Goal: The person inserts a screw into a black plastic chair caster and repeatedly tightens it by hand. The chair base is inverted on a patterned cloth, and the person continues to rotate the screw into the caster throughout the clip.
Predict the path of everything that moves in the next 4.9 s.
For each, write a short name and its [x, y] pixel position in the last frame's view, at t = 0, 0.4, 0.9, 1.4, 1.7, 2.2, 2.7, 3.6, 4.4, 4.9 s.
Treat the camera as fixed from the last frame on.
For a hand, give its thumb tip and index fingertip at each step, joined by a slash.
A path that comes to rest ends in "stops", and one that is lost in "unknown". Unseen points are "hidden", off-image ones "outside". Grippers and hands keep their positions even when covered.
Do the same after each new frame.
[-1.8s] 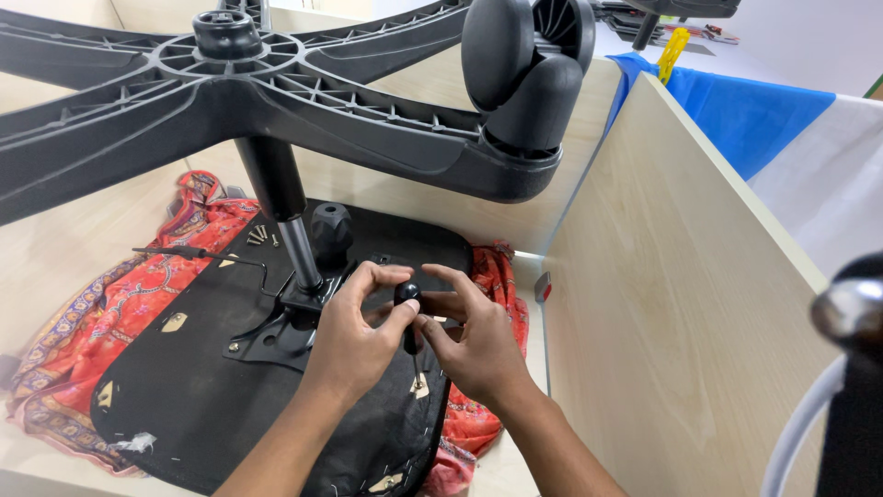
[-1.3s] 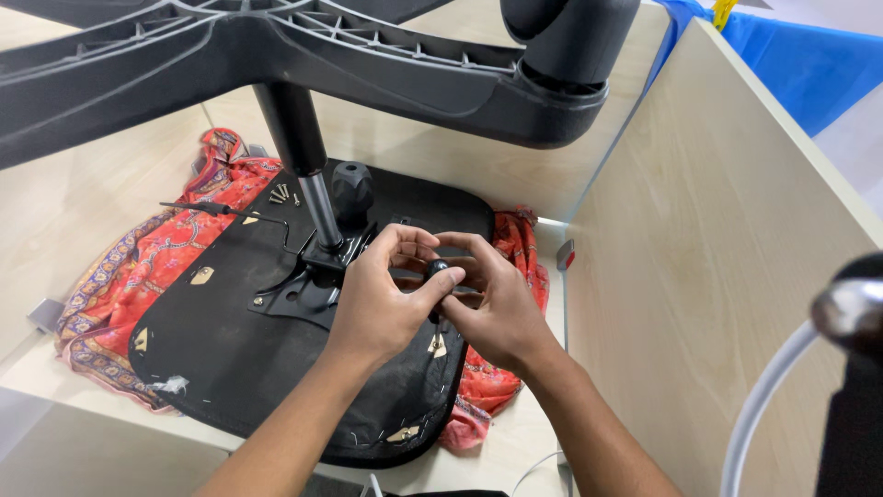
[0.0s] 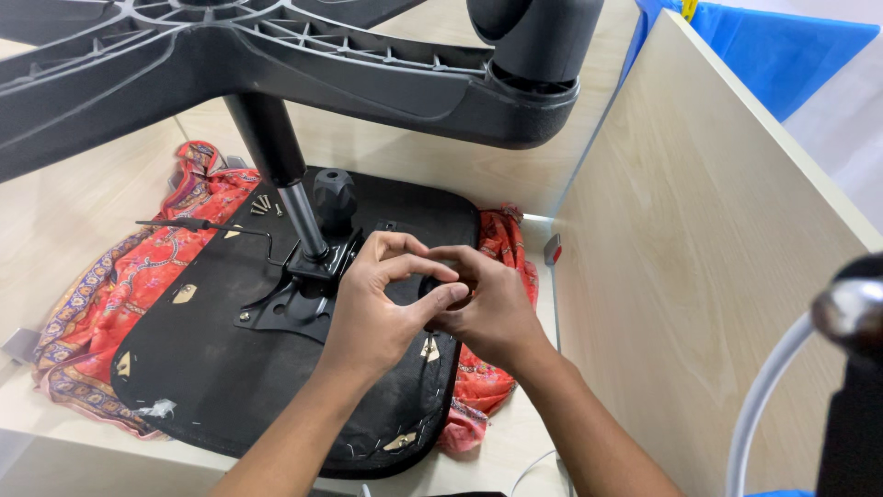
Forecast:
black-handled screwdriver: [429, 294] [423, 287] [424, 286] [431, 289] [434, 285] [427, 281] stops
left hand: [458, 289]/[449, 269] [444, 280]/[439, 258] [441, 285]/[441, 264] [441, 273]/[447, 251] [448, 285]/[448, 256] [438, 275]/[442, 246] [440, 268]/[438, 235] [447, 270]/[456, 245] [447, 273]/[449, 232] [440, 270]/[450, 240]
right hand: [430, 311]/[431, 261] [423, 311]/[429, 276] [421, 312]/[431, 281] [426, 299]/[432, 267] [428, 300]/[442, 271] [429, 300]/[439, 266] [430, 292]/[437, 261] stops

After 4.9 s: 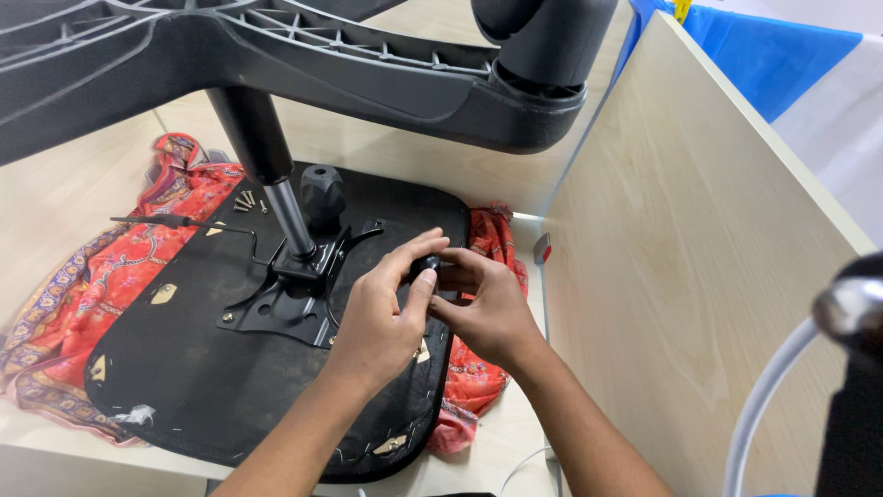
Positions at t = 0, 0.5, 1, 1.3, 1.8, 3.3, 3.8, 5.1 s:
left hand: [432, 271]/[443, 241] [438, 273]/[439, 236] [441, 274]/[438, 248] [435, 272]/[434, 238] [440, 279]/[436, 251] [429, 280]/[431, 245] [437, 278]/[425, 244] [441, 274]/[448, 236]
right hand: [427, 296]/[425, 259] [421, 295]/[428, 262] [420, 301]/[430, 273] [418, 300]/[426, 268] [422, 301]/[433, 278] [419, 298]/[426, 267] [416, 302]/[425, 271] [421, 295]/[434, 269]

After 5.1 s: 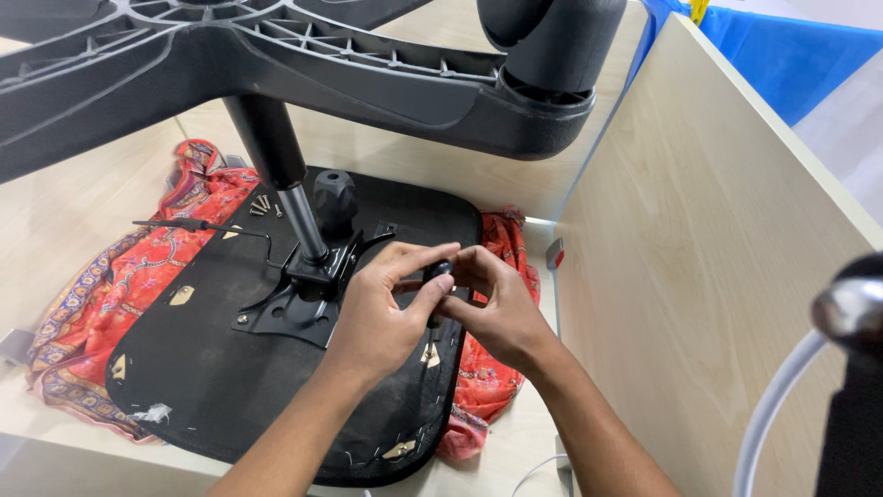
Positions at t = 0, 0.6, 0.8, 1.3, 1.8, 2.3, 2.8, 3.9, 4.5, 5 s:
left hand: [450, 279]/[457, 241] [453, 284]/[448, 253] [453, 277]/[456, 241] [440, 280]/[434, 218] [450, 280]/[446, 253] [463, 285]/[454, 253] [455, 288]/[457, 261] [444, 280]/[446, 232] [471, 291]/[469, 263] [463, 292]/[461, 262]

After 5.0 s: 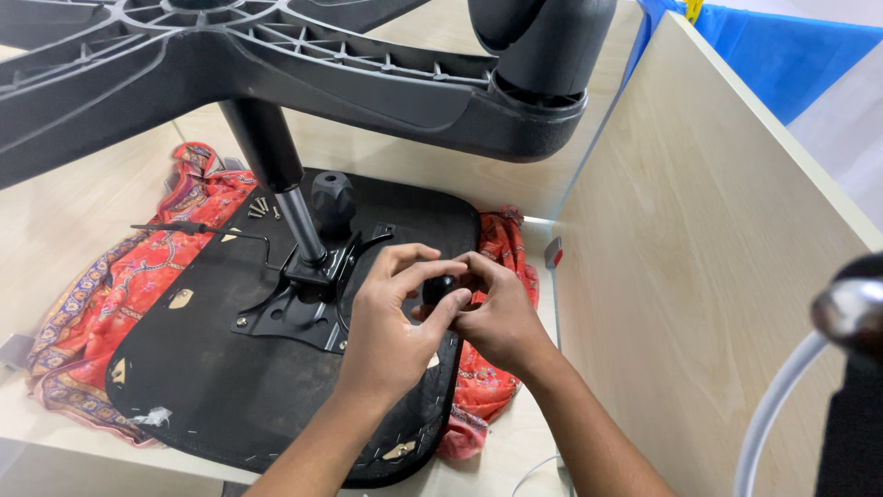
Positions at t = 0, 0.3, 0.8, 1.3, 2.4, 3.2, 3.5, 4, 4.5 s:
black-handled screwdriver: [437, 293] [432, 280] [422, 283] [435, 297] [433, 296] [441, 301] [439, 286] [422, 281] [427, 281]
left hand: [462, 295]/[459, 264] [441, 286]/[446, 240] [433, 289]/[439, 242] [455, 300]/[453, 268] [455, 297]/[454, 264] [466, 301]/[462, 275] [445, 287]/[457, 255] [430, 284]/[436, 242] [432, 292]/[430, 237]

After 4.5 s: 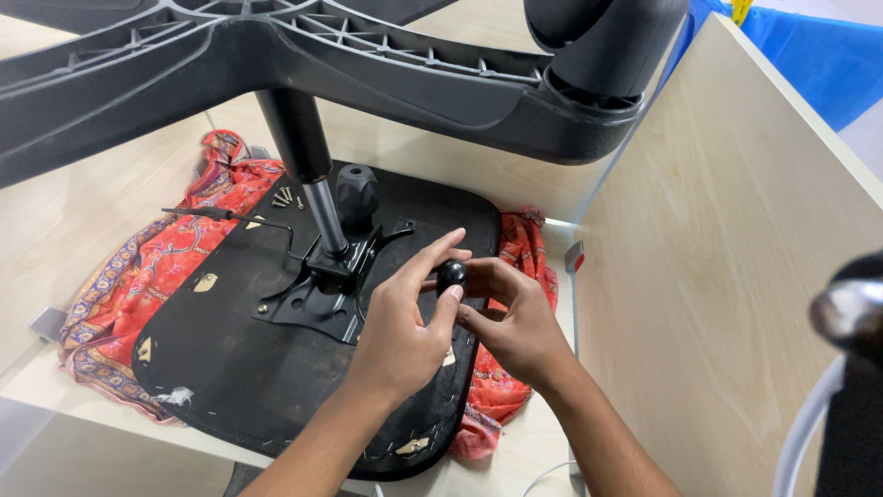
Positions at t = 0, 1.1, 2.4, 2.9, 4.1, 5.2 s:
black-handled screwdriver: [451, 280] [453, 299] [458, 282] [453, 286] [449, 321] [439, 313]
left hand: [457, 292]/[458, 235] [480, 299]/[478, 269] [463, 283]/[473, 236] [465, 289]/[476, 250] [468, 329]/[470, 299] [456, 318]/[447, 291]
right hand: [453, 307]/[458, 273] [457, 314]/[467, 293] [457, 309]/[458, 277] [455, 311]/[457, 281] [455, 339]/[450, 307] [450, 326]/[448, 295]

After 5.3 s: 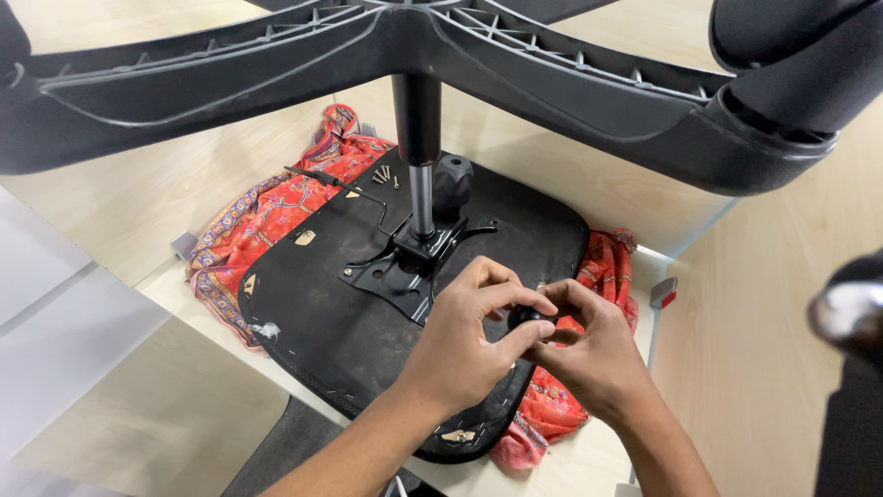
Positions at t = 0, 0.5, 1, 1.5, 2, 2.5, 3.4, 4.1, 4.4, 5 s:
black-handled screwdriver: [523, 320] [520, 317] [527, 317] [532, 328] [528, 328] [533, 310] [548, 305] [537, 308] [554, 310] [531, 317]
left hand: [544, 332]/[545, 308] [535, 326]/[546, 309] [542, 329]/[542, 294] [551, 343]/[557, 311] [552, 340]/[560, 309] [546, 318]/[541, 290] [562, 301]/[570, 285] [559, 318]/[558, 286] [568, 317]/[577, 274] [563, 336]/[546, 295]
right hand: [525, 337]/[531, 307] [526, 334]/[534, 308] [527, 334]/[534, 304] [527, 345]/[525, 310] [529, 344]/[532, 314] [528, 333]/[533, 302] [536, 320]/[549, 283] [532, 327]/[544, 296] [539, 323]/[557, 298] [533, 332]/[543, 299]

